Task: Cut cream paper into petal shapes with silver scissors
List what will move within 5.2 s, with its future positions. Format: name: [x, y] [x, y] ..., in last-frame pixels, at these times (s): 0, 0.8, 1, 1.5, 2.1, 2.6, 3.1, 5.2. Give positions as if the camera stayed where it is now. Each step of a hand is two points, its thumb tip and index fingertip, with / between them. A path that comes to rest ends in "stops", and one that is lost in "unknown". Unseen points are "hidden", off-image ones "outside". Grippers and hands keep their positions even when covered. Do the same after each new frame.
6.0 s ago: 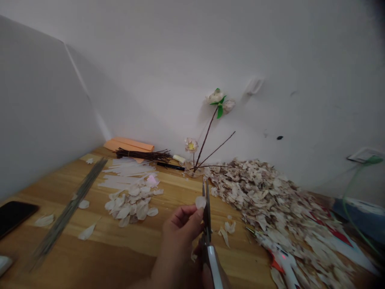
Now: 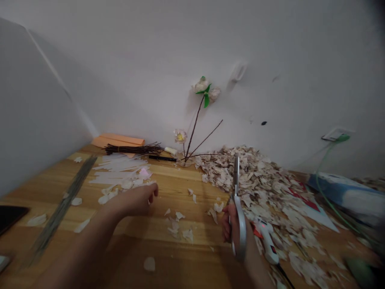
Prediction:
silver scissors: [236, 197] [238, 199] [242, 199] [275, 199] [286, 210] [262, 248] [258, 255] [332, 251]
left hand: [146, 209]/[156, 200] [151, 271]/[165, 258] unknown
right hand: [230, 201]/[225, 215] [229, 201]/[225, 212] [236, 200]/[229, 213] [269, 201]/[259, 213] [271, 219]/[275, 225] [278, 280]/[276, 266] [273, 287]/[269, 268] [345, 281]/[349, 284]

